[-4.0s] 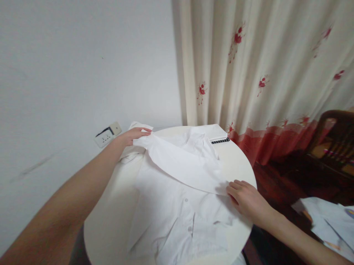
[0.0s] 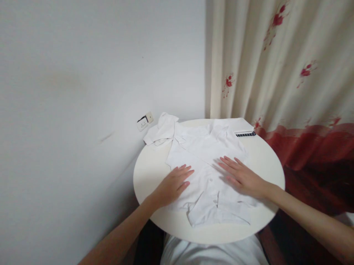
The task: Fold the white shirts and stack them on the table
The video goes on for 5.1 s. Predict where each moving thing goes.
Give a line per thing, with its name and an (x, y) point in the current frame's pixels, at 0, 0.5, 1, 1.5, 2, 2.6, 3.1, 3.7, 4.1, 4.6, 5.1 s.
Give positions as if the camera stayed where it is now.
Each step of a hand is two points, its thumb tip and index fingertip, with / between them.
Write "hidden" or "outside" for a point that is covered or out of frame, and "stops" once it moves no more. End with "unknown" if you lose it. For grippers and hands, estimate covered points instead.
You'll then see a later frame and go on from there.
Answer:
left hand: (187, 184)/(194, 172) (187, 215)/(194, 186) (211, 232)/(218, 199) (193, 173)/(195, 162) (241, 190)/(245, 175) (254, 185)/(262, 184) (265, 194)/(269, 185) (257, 187)/(243, 168) (255, 184)/(243, 170) (239, 170)/(234, 159) (229, 162)/(227, 157)
right hand: (228, 179)/(219, 165) (227, 188)/(217, 173) (225, 204)/(214, 186) (226, 164)/(223, 153) (247, 147)/(246, 151) (247, 152)/(247, 154) (248, 149)/(247, 151) (235, 155)/(232, 149) (244, 153)/(237, 147) (235, 158)/(230, 151) (237, 163)/(230, 155)

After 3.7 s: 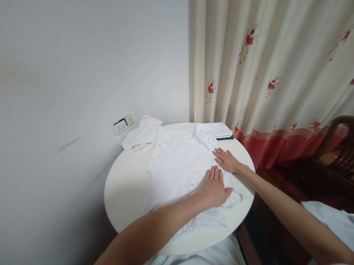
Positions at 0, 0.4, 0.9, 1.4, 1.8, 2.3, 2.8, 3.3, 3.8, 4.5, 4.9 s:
white button-up shirt: (187, 173) (189, 174) (188, 174) (191, 181) (192, 177) (193, 176) (192, 176) (191, 173) (190, 171) (190, 168) (190, 168)
left hand: (233, 188)/(222, 171) (231, 186)/(222, 172) (218, 173)/(214, 163) (209, 166)/(208, 161) (177, 183)/(180, 171) (167, 229)/(174, 199) (170, 235)/(186, 224) (168, 225)/(183, 217) (174, 207)/(176, 212) (171, 196)/(171, 193) (164, 194)/(165, 196)
right hand: (216, 159)/(213, 152) (223, 156)/(218, 151) (216, 161)/(211, 154) (217, 166)/(211, 158) (213, 174)/(209, 165) (226, 192)/(219, 178) (231, 227)/(217, 208) (225, 231)/(216, 214) (222, 216)/(212, 208) (215, 185)/(218, 192) (215, 189)/(219, 192)

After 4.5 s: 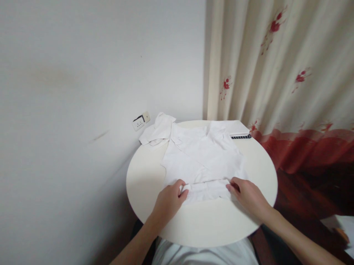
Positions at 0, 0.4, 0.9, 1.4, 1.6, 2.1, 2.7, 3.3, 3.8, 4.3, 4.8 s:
white button-up shirt: (204, 163) (204, 163) (204, 163) (204, 164) (204, 163) (204, 163) (204, 164) (204, 165) (203, 167) (201, 178) (201, 181)
left hand: (184, 190)/(184, 186) (178, 186)/(178, 189) (165, 206)/(164, 210) (167, 195)/(169, 194) (202, 208)/(207, 190) (205, 209)/(203, 185) (155, 208)/(175, 199) (161, 205)/(170, 200) (157, 206)/(163, 207) (150, 220)/(155, 222) (147, 225)/(150, 229)
right hand: (229, 183)/(232, 190) (230, 187)/(233, 190) (253, 198)/(253, 199) (251, 190)/(250, 189) (231, 201)/(218, 187) (221, 207)/(216, 183) (259, 202)/(242, 189) (257, 198)/(246, 193) (266, 201)/(253, 199) (261, 226)/(250, 215) (270, 229)/(261, 223)

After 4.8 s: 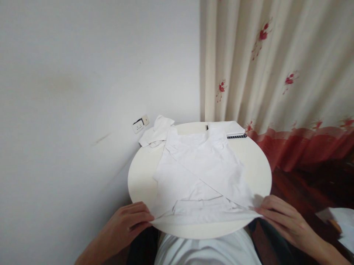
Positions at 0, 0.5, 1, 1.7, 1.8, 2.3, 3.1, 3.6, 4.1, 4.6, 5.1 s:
white button-up shirt: (200, 177) (200, 170) (197, 165) (199, 166) (198, 166) (199, 165) (198, 165) (198, 166) (200, 165) (198, 164) (198, 166)
left hand: (151, 220)/(153, 224) (151, 175)/(145, 184) (171, 158)/(165, 163) (196, 162)/(195, 161) (196, 160)/(193, 162) (194, 160)/(196, 154) (187, 159)/(186, 161) (185, 159)/(183, 160) (197, 172)/(198, 161) (197, 169)/(198, 159) (167, 173)/(170, 164)
right hand: (266, 219)/(257, 214) (255, 173)/(257, 179) (223, 154)/(229, 158) (225, 152)/(228, 157) (226, 152)/(228, 157) (223, 152)/(222, 151) (205, 156)/(207, 160) (205, 157)/(206, 157) (214, 157)/(215, 151) (203, 163)/(200, 154) (225, 164)/(225, 155)

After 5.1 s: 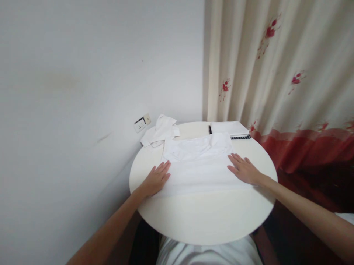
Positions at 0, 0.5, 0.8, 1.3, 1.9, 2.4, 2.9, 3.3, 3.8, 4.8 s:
white button-up shirt: (200, 168) (201, 167) (200, 167) (200, 167) (203, 167) (203, 180) (202, 179) (202, 182) (201, 171) (197, 166)
left hand: (169, 175)/(172, 166) (185, 180)/(189, 169) (171, 189)/(177, 176) (151, 192)/(154, 185) (155, 198)/(156, 194) (149, 209)/(148, 210) (150, 207)/(167, 199) (149, 207)/(160, 203) (158, 157)/(157, 157) (166, 155)/(166, 156)
right hand: (229, 167)/(229, 157) (214, 174)/(210, 162) (227, 182)/(225, 168) (272, 185)/(265, 181) (251, 189)/(249, 187) (260, 207)/(260, 211) (253, 210)/(240, 199) (261, 207)/(251, 199) (241, 150)/(240, 149) (227, 151)/(226, 151)

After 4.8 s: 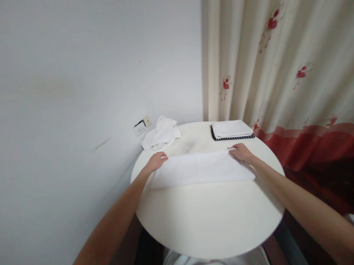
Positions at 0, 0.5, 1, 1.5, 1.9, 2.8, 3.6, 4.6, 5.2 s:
left hand: (167, 158)/(168, 159) (168, 156)/(168, 157) (207, 165)/(206, 156) (194, 168)/(193, 159) (157, 173)/(158, 165) (184, 164)/(185, 156) (205, 166)/(207, 158) (198, 162)/(196, 154) (198, 162)/(197, 155)
right hand: (231, 152)/(230, 152) (230, 150)/(230, 149) (225, 147)/(225, 141) (213, 166)/(215, 157) (235, 165)/(237, 156) (216, 161)/(217, 152) (213, 165)/(211, 157) (219, 156)/(220, 148) (221, 159)/(222, 152)

